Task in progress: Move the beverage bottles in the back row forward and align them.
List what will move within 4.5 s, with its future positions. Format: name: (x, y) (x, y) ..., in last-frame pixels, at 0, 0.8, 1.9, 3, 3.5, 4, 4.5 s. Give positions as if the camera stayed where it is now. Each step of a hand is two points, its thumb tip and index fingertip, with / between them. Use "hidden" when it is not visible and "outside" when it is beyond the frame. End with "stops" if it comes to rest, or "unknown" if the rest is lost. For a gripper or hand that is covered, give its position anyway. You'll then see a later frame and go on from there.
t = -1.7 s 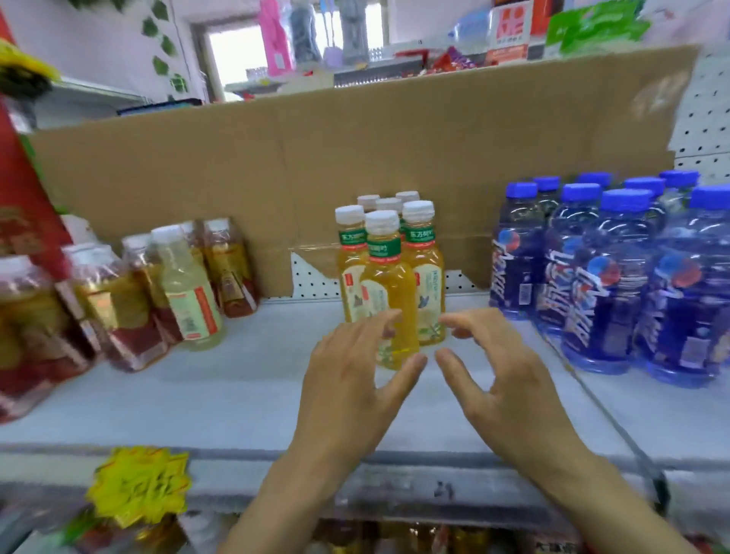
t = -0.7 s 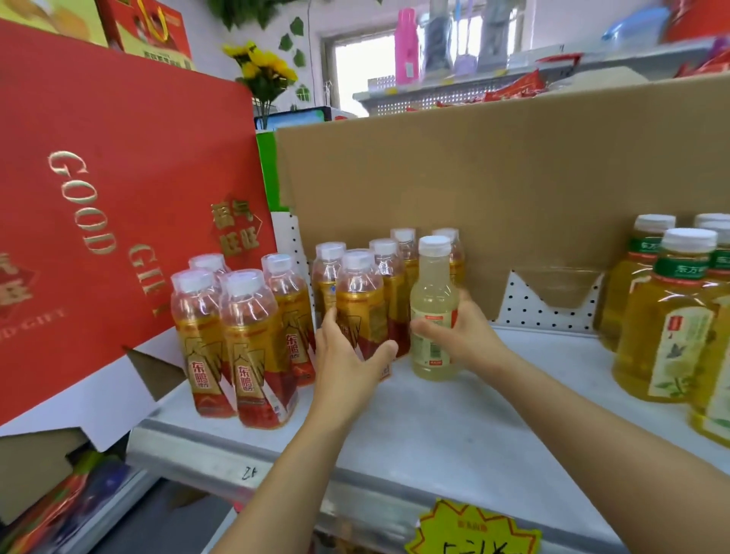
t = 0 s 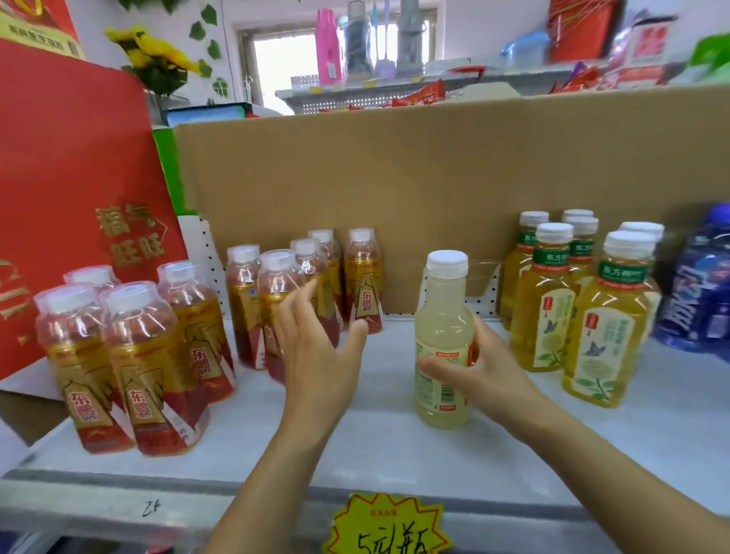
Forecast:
pale yellow C100 bottle: (444, 343) outside outside outside stops
left hand: (359, 317)/(316, 276) outside outside unknown
right hand: (414, 359)/(435, 315) outside outside outside outside outside outside

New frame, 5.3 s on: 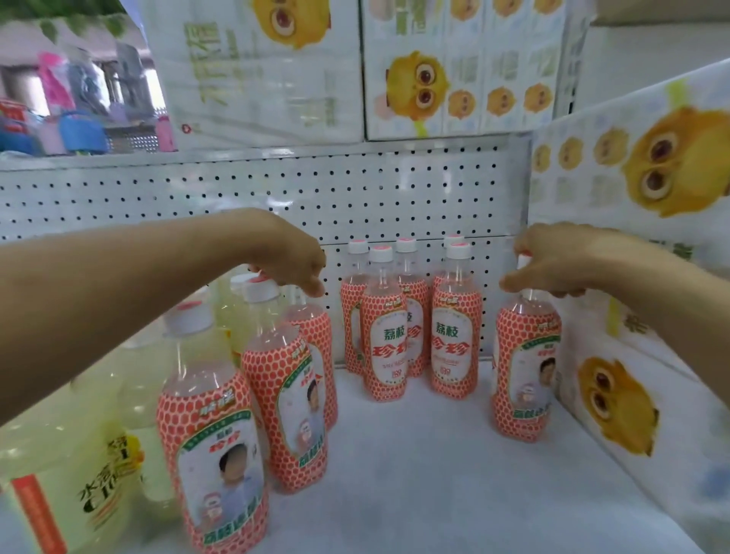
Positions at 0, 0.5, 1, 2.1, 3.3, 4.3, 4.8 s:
red patterned lychee soda bottle: (311, 354) (301, 325) stops
red patterned lychee soda bottle: (383, 331) (383, 331) (345, 341) (327, 337) (334, 337) (367, 335) (371, 336)
red patterned lychee soda bottle: (454, 329) (458, 329) (480, 328) (480, 328) (480, 328) (426, 333) (421, 334)
red patterned lychee soda bottle: (354, 314) (354, 314) (354, 314) (362, 310) (369, 312) hidden hidden
red patterned lychee soda bottle: (439, 288) (439, 288) (447, 307) (453, 309) stops
left hand: (321, 290)/(299, 283) (404, 275)/(397, 254) (352, 272)/(345, 272) (331, 276)/(323, 275) (344, 271)/(343, 270) (367, 275)/(379, 269) (404, 282)/(391, 231)
right hand: (500, 285)/(530, 270) (449, 275)/(459, 261) (440, 255)/(447, 237) (354, 260)/(355, 251) (350, 264)/(371, 244) (415, 277)/(412, 266) (411, 280)/(411, 226)

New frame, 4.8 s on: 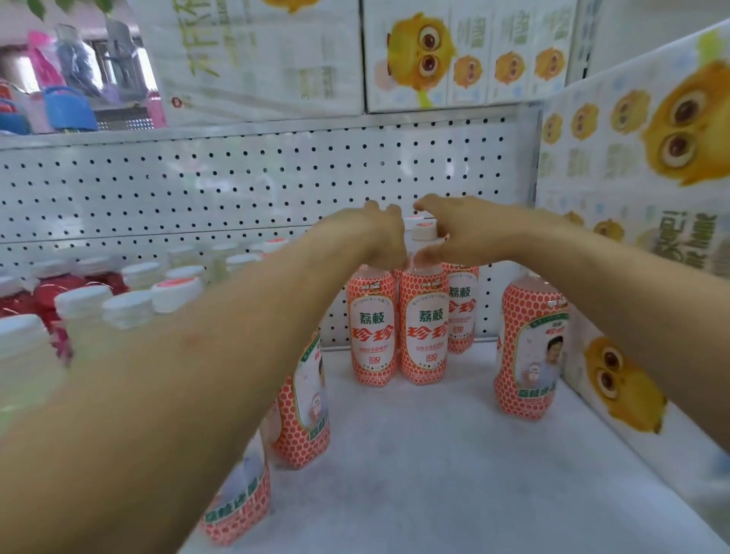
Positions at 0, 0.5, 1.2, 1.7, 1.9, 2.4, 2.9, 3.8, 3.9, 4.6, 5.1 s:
red patterned lychee soda bottle: (240, 489) (240, 489) (240, 489) (240, 489) (240, 489) (240, 489) (240, 489) (266, 394) (276, 391) (330, 380) (394, 356)
red patterned lychee soda bottle: (302, 400) (302, 400) (302, 400) (302, 400) (302, 400) (302, 400) (302, 400) (368, 376) (395, 373) (430, 380) (474, 359)
red patterned lychee soda bottle: (530, 340) (529, 334) (498, 336) (486, 319) (483, 309) (475, 305) (474, 310) (474, 310) (474, 310) (474, 310) hidden
left hand: (406, 260)/(392, 208) (413, 353)/(339, 317) (407, 366)/(338, 317) (404, 366)/(339, 318) (393, 368)/(342, 320) (431, 363)/(344, 322) (429, 375)/(371, 325) (319, 474)/(248, 384) (329, 466)/(260, 385) (362, 471)/(325, 391) (418, 430)/(380, 362)
right hand: (413, 258)/(413, 203) (499, 370)/(539, 308) (458, 363)/(486, 316) (447, 363)/(482, 326) (452, 356)/(489, 324) (444, 358)/(483, 323) (458, 343)/(499, 295) (315, 411)/(376, 350) (346, 415)/(399, 353) (418, 462)/(429, 387) (428, 423)/(472, 357)

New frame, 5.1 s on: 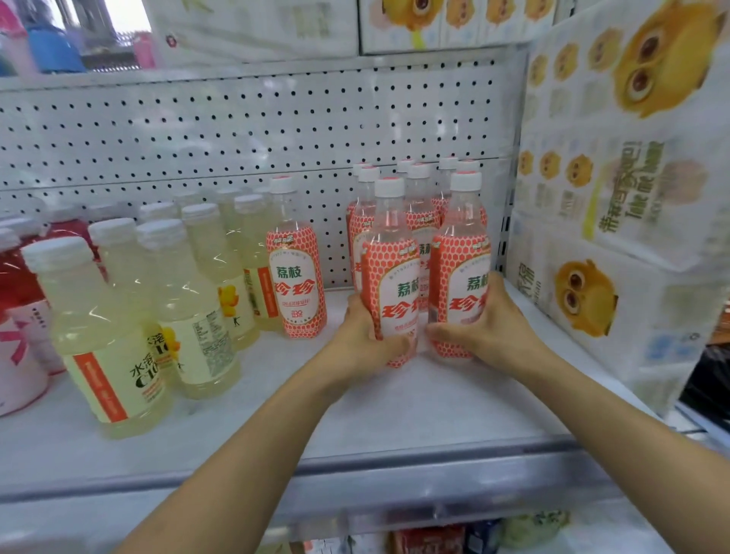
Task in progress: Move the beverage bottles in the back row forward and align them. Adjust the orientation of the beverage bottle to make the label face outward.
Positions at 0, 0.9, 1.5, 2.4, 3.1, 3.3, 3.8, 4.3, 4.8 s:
pale yellow C100 bottle: (103, 345) (103, 345) (103, 345) (103, 345) (103, 345) (103, 345) outside outside outside
red patterned lychee soda bottle: (391, 282) (426, 265) stops
red patterned lychee soda bottle: (461, 278) (480, 261) (482, 260) (482, 260) (431, 299) stops
red patterned lychee soda bottle: (294, 266) (294, 266) (338, 271) (373, 261) (366, 272) stops
pale yellow C100 bottle: (188, 314) (188, 314) (188, 314) (188, 314) (188, 314) (186, 312) (99, 333) stops
pale yellow C100 bottle: (125, 274) (125, 274) (125, 274) (125, 274) (125, 274) (125, 274) (39, 267) (39, 277) (39, 277)
left hand: (413, 341)/(379, 290) (378, 281)/(334, 250) (368, 302)/(337, 279) (405, 310)/(360, 272) (138, 269)/(51, 184) (113, 256)/(63, 197) (8, 286)/outside (153, 190)/(175, 169) (156, 228)/(174, 223)
right hand: (421, 332)/(459, 281) (442, 308)/(480, 270) (443, 306)/(482, 270) (442, 307)/(480, 273) (205, 357)/(224, 274) (154, 395)/(183, 303) (42, 409)/(88, 317) (150, 199)/(202, 220) (240, 209)/(242, 215)

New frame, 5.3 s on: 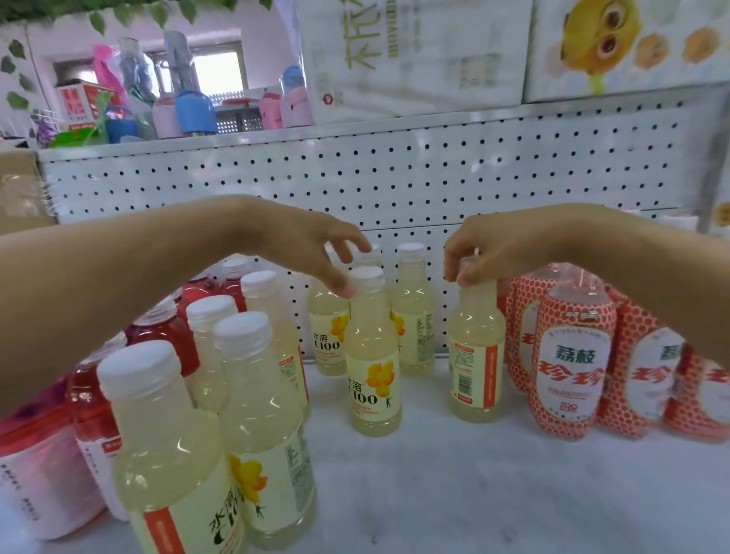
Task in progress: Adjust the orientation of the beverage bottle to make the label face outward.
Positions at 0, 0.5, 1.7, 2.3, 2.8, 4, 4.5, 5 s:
pale yellow C100 bottle: (372, 354) (326, 367) (321, 367) (321, 367) (321, 367) (392, 341) stops
pale yellow C100 bottle: (476, 345) (478, 344) (478, 344) (478, 344) (478, 344) (473, 359) (460, 356) (456, 347)
pale yellow C100 bottle: (412, 311) (413, 312) (430, 300) (428, 292) (426, 301) stops
pale yellow C100 bottle: (368, 258) (368, 258) (390, 292) (378, 281) stops
pale yellow C100 bottle: (328, 320) (328, 320) (328, 320) (338, 314) (349, 311) (342, 325) stops
left hand: (355, 294)/(373, 256) (327, 310)/(346, 304) (395, 264)/(400, 247) (333, 272)/(343, 261) (358, 258)/(366, 237) (425, 352)/(362, 304) (422, 395)/(388, 345) (419, 388)/(375, 343)
right hand: (453, 281)/(449, 285) (395, 252)/(411, 242) (424, 264)/(416, 241) (414, 262)/(425, 246) (419, 279)/(429, 264) (447, 319)/(437, 279) (421, 299)/(452, 274) (426, 396)/(465, 346)

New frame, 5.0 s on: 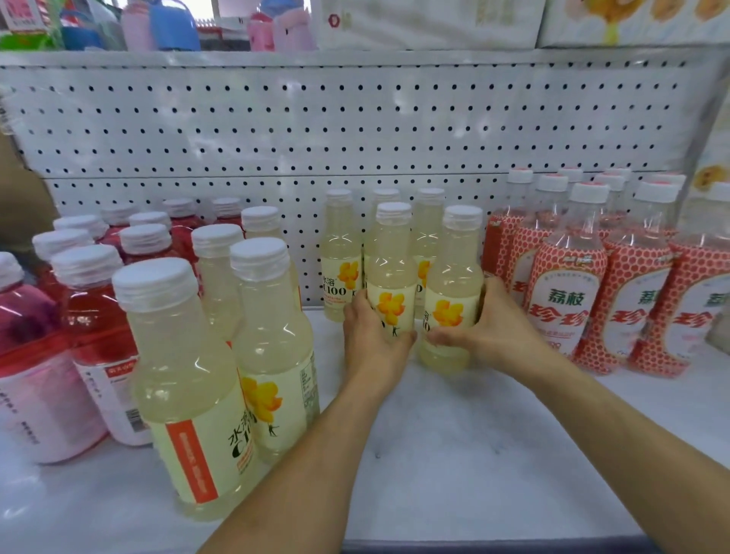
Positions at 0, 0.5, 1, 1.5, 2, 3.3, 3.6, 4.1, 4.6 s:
pale yellow C100 bottle: (271, 246) (271, 246) (271, 246) (271, 246) hidden (323, 294) (325, 285) (328, 284) (338, 287)
pale yellow C100 bottle: (453, 291) (442, 277) (439, 278) (441, 279) (448, 291) stops
left hand: (413, 330)/(371, 288) (414, 325)/(374, 283) (412, 327)/(373, 285) (414, 329)/(372, 286) (411, 262)/(401, 184) (311, 279)/(282, 238) (312, 281)/(281, 241) (316, 281)/(273, 258) (310, 279)/(274, 256)
right hand: (422, 335)/(460, 291) (417, 329)/(446, 300) (417, 329)/(447, 293) (423, 321)/(453, 283) (355, 208)/(350, 178) (286, 223)/(310, 204) (302, 223)/(291, 210) (315, 230)/(294, 216) (302, 229)/(328, 210)

